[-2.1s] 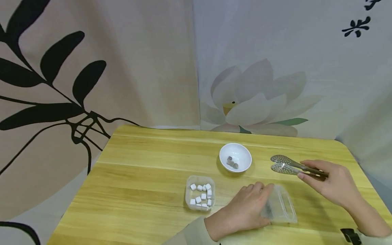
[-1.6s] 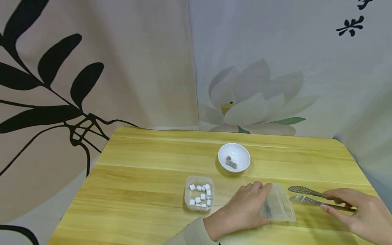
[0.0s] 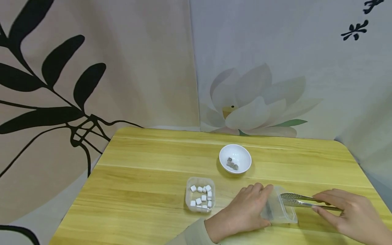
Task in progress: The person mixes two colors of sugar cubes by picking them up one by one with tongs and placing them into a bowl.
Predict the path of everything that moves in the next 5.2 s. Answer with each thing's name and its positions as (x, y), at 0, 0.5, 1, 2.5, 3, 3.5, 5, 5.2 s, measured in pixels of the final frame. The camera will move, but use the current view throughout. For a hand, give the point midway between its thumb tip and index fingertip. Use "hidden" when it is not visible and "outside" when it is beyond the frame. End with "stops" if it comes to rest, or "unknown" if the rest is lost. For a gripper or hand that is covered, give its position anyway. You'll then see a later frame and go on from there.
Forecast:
metal tongs: (309, 202) (317, 193) (299, 172) (311, 179) (316, 195) (308, 203) (307, 202) (311, 202)
brown sugar cube: hidden (289, 188) (272, 167) (235, 159) stops
right hand: (308, 204) (317, 196) (297, 176) (310, 181) (317, 198) (297, 204) (303, 205) (307, 205)

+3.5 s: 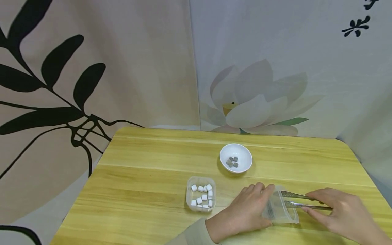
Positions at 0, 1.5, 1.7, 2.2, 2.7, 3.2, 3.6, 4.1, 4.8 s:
metal tongs: (309, 202) (308, 201) (313, 201) (312, 186) (286, 161) (276, 159) (295, 166) (314, 183) (310, 200)
brown sugar cube: hidden hidden (285, 195) (285, 178) (262, 155) (238, 163) stops
right hand: (299, 204) (304, 204) (309, 204) (312, 190) (284, 166) (274, 162) (293, 170) (311, 186) (303, 202)

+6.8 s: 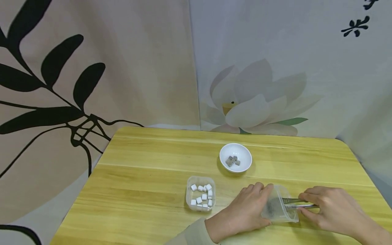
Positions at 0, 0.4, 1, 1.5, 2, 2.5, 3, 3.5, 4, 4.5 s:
metal tongs: (296, 203) (297, 203) (314, 197) (306, 176) (273, 157) (279, 159) (301, 169) (312, 193) (302, 206) (297, 206)
brown sugar cube: hidden hidden (285, 194) (277, 172) (249, 152) (233, 164) stops
right hand: (292, 207) (294, 206) (313, 200) (307, 181) (273, 160) (277, 161) (300, 173) (311, 195) (300, 207) (295, 209)

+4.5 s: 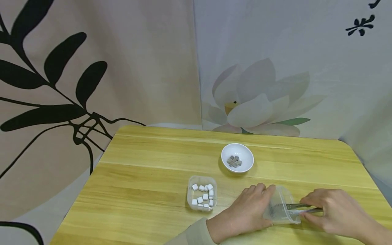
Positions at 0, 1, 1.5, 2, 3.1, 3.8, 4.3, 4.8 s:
metal tongs: (298, 208) (314, 198) (310, 183) (281, 163) (305, 175) (312, 200) (299, 202) (297, 202)
brown sugar cube: hidden (285, 196) (281, 179) (256, 158) (239, 167) stops
right hand: (296, 212) (314, 202) (312, 187) (281, 167) (303, 178) (311, 202) (297, 203) (295, 205)

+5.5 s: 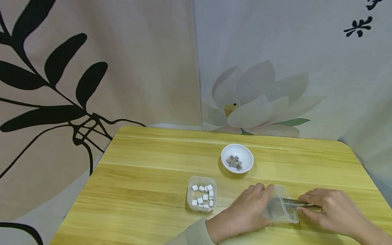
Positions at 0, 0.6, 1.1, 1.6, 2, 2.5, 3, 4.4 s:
metal tongs: (296, 203) (296, 203) (294, 204) (296, 204) (295, 203) (303, 203) (315, 195) (290, 163)
brown sugar cube: hidden hidden hidden hidden hidden hidden (285, 189) (235, 156)
right hand: (292, 207) (295, 206) (295, 208) (296, 209) (295, 207) (301, 205) (318, 197) (287, 165)

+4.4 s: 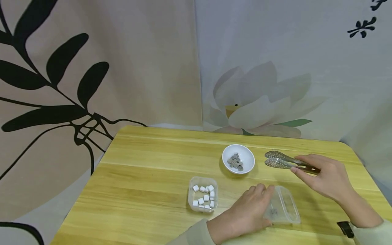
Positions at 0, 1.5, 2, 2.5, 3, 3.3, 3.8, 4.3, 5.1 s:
metal tongs: (292, 163) (302, 200) (296, 200) (298, 200) (309, 199) (314, 195) (309, 179) (285, 155) (284, 157)
brown sugar cube: hidden hidden hidden hidden hidden (285, 191) (282, 174) (261, 152) (245, 165)
right hand: (289, 165) (300, 203) (293, 202) (296, 201) (307, 202) (315, 199) (312, 183) (284, 158) (283, 160)

